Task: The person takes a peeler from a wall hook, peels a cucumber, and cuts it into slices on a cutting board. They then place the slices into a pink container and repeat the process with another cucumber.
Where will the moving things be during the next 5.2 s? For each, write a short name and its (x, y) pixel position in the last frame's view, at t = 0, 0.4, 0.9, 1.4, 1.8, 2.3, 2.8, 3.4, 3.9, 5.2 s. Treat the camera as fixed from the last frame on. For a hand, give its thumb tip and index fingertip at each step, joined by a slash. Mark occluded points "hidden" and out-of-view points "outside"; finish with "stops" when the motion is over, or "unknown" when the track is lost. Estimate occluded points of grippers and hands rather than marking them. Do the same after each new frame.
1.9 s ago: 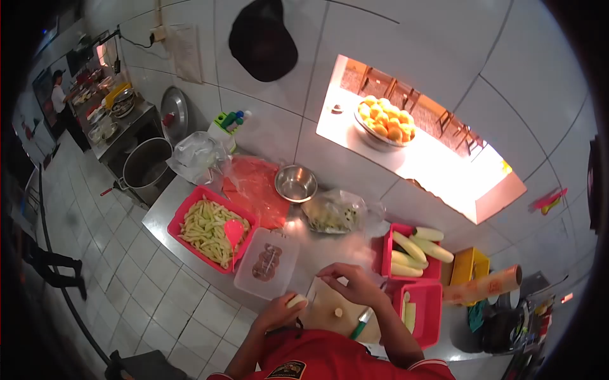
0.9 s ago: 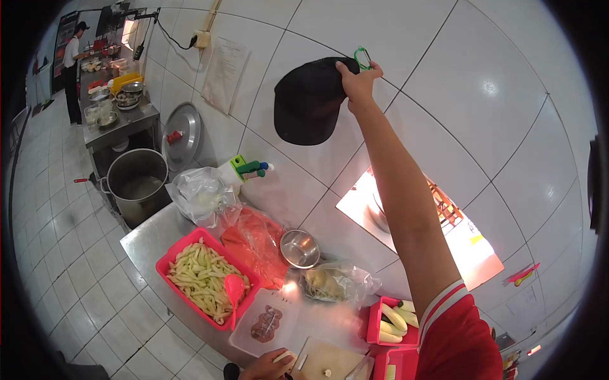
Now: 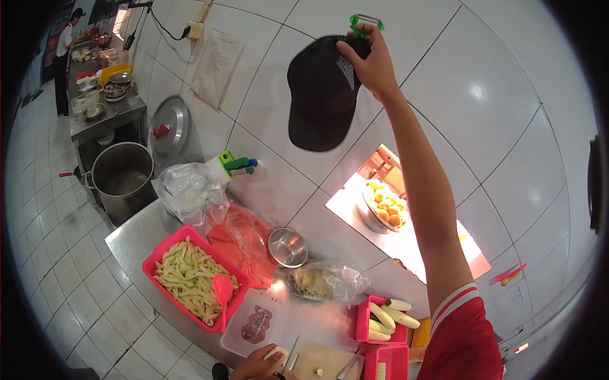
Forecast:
peeled cucumber: (276, 354) (276, 354) (275, 352) (278, 350) (345, 369) (365, 378) outside (361, 377) (352, 379) outside
green peeler: (365, 27) (363, 60) (372, 78) (367, 306) (410, 358) (412, 364) (403, 352) (410, 357) (399, 357) (404, 351)
black cap: (324, 93) (320, 89) (316, 96) (330, 113) stops
left hand: (282, 355)/(273, 344) (281, 352)/(271, 343) (281, 351)/(272, 342) (284, 346)/(282, 335) (358, 371)/(356, 359) (376, 379)/(375, 365) outside/(367, 374) (370, 365)/(363, 362) (360, 357)/(358, 360) (363, 359)/(360, 364)
right hand: (337, 45)/(352, 30) (346, 68)/(354, 51) (359, 77)/(369, 61) (377, 291)/(371, 288) (428, 338)/(419, 336) (427, 343)/(421, 343) (416, 334)/(413, 335) (426, 338)/(422, 340) (413, 339)/(412, 339) (418, 338)/(420, 337)

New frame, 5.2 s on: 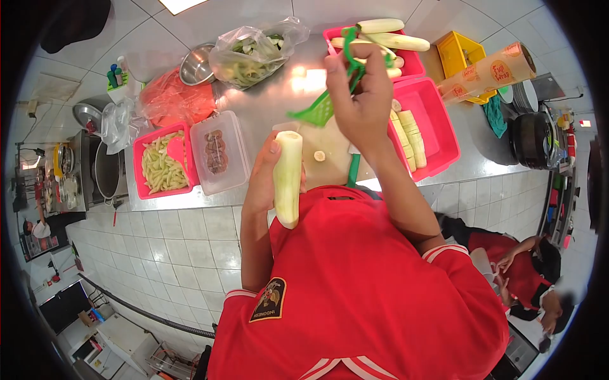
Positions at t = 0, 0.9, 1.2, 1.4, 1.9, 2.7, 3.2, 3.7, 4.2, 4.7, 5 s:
peeled cucumber: (287, 180) (271, 169) (278, 168) (279, 165) (295, 169) (344, 173) (345, 170) (346, 170) (342, 170) (351, 186) (319, 166)
green peeler: (331, 97) (348, 125) (326, 133) (319, 117) (323, 109) stops
green-handled knife: (354, 165) (354, 165) (354, 165) (354, 165) (360, 139) (382, 169) (385, 172) (383, 171) (384, 169) (373, 149) (364, 136)
left hand: (271, 138)/(295, 142) (238, 168)/(252, 164) (251, 172)/(261, 170) (253, 172)/(264, 170) (282, 179)/(288, 176) (341, 186)/(332, 172) (342, 185)/(332, 171) (343, 187)/(332, 170) (342, 185)/(331, 172) (346, 169)/(351, 165) (315, 173)/(308, 158)
right hand: (326, 62)/(340, 58) (353, 136)/(371, 113) (337, 123)/(342, 120) (337, 109)/(338, 105) (361, 165)/(371, 148) (387, 194)/(389, 187) (386, 196)/(390, 191) (387, 197)/(386, 190) (382, 191)/(386, 187) (370, 172)/(373, 157) (364, 170)/(366, 156)

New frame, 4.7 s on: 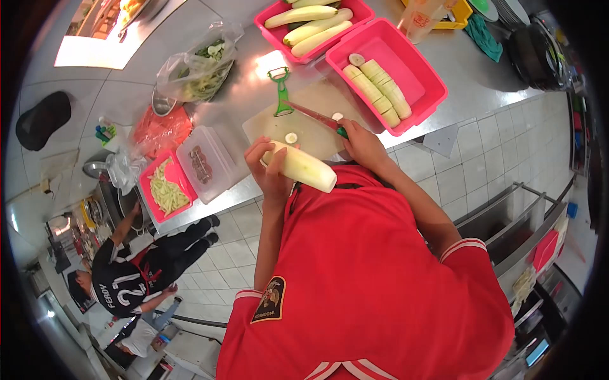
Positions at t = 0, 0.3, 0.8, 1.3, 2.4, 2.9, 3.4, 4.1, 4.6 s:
peeled cucumber: (300, 166) (275, 153) (267, 165) (262, 167) (260, 163) (260, 164) stops
green peeler: (282, 92) (282, 92) (282, 92) (259, 81) (272, 78) stops
green-handled knife: (322, 119) (310, 107) (295, 119) stops
left hand: (297, 149)/(283, 148) (276, 160)/(258, 150) (277, 172)/(261, 169) (271, 174)/(258, 169) stops
right hand: (343, 140)/(341, 123) (337, 139)/(335, 124) (273, 125)/(277, 120) (252, 89)/(257, 85) (344, 119)/(340, 107) (339, 117)/(334, 107) (286, 142)/(283, 137) (261, 74)/(263, 73) (295, 139)/(296, 130)

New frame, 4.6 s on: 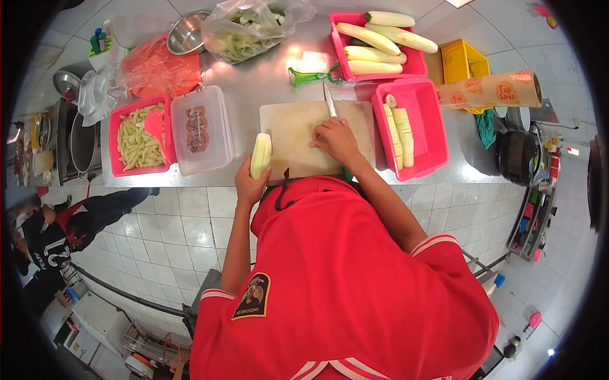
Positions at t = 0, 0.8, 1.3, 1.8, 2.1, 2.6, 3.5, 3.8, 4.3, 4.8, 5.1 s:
peeled cucumber: (260, 156) (259, 157) (256, 158) (261, 153) (303, 141) (312, 143) stops
green-handled knife: (332, 110) (332, 110) (332, 110) (332, 110) (337, 128) (343, 149) (349, 154) (350, 153) (351, 155) (344, 156) (343, 153)
left hand: (269, 167)/(260, 161) (268, 171)/(256, 160) (266, 173)/(255, 163) (269, 168)/(255, 156) (302, 156)/(288, 142) (313, 152)/(302, 136) stops
right hand: (312, 146)/(317, 138) (324, 61)/(325, 62) outside (337, 154)/(346, 135) (343, 156)/(352, 144) (349, 182)/(354, 176) (350, 181)/(353, 173) (356, 181)/(356, 172) (352, 177)/(359, 175) (344, 180)/(350, 178) (346, 181)/(352, 180)

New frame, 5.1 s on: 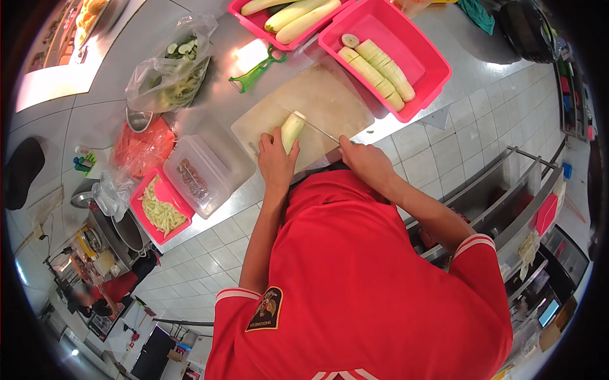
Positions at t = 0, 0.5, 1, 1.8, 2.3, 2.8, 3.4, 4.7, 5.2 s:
peeled cucumber: (291, 132) (290, 134) (290, 134) (290, 135) (288, 137) (287, 138) (287, 139) (287, 147) (286, 148)
green-handled knife: (319, 130) (316, 129) (318, 130) (313, 132) (313, 135) (312, 142) (307, 142) (298, 142) (302, 148)
left hand: (295, 142)/(278, 129) (295, 142)/(277, 130) (295, 141)/(279, 129) (295, 140)/(278, 129) (295, 143)/(277, 135) (293, 145)/(277, 137) (293, 147)/(276, 140) (293, 156)/(277, 148) (294, 156)/(278, 147)
right hand: (343, 154)/(350, 148) (343, 153)/(349, 149) (340, 152)/(345, 147) (336, 152)/(343, 148) (336, 153)/(341, 148) (333, 158)/(339, 152) (336, 162)/(342, 156) (331, 160)/(336, 153) (332, 162)/(331, 155)

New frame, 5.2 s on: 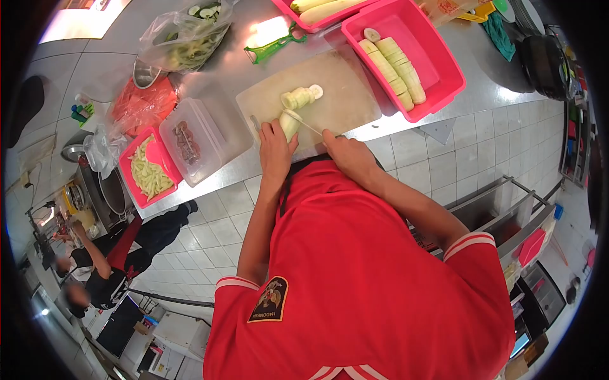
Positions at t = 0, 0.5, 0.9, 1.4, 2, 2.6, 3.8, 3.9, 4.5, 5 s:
peeled cucumber: (288, 126) (288, 125) (287, 126) (287, 130) (284, 132) (285, 133) (283, 133) (282, 133) (283, 134) (282, 138)
green-handled knife: (306, 125) (300, 124) (300, 121) (303, 126) (295, 127) (296, 126) (291, 127) (291, 127) (296, 133) (297, 131)
left hand: (294, 136)/(280, 124) (294, 136)/(277, 125) (292, 138)/(277, 124) (294, 140)/(279, 124) (292, 140)/(275, 128) (293, 143)/(276, 121) (291, 140)/(273, 131) (291, 139)/(273, 131) (292, 142)/(274, 132) (292, 145)/(274, 137)
right hand: (332, 148)/(333, 142) (327, 148)/(333, 143) (327, 144)/(333, 139) (323, 144)/(328, 138) (323, 149)/(329, 143) (325, 143)/(323, 135) (319, 147)/(326, 142) stops

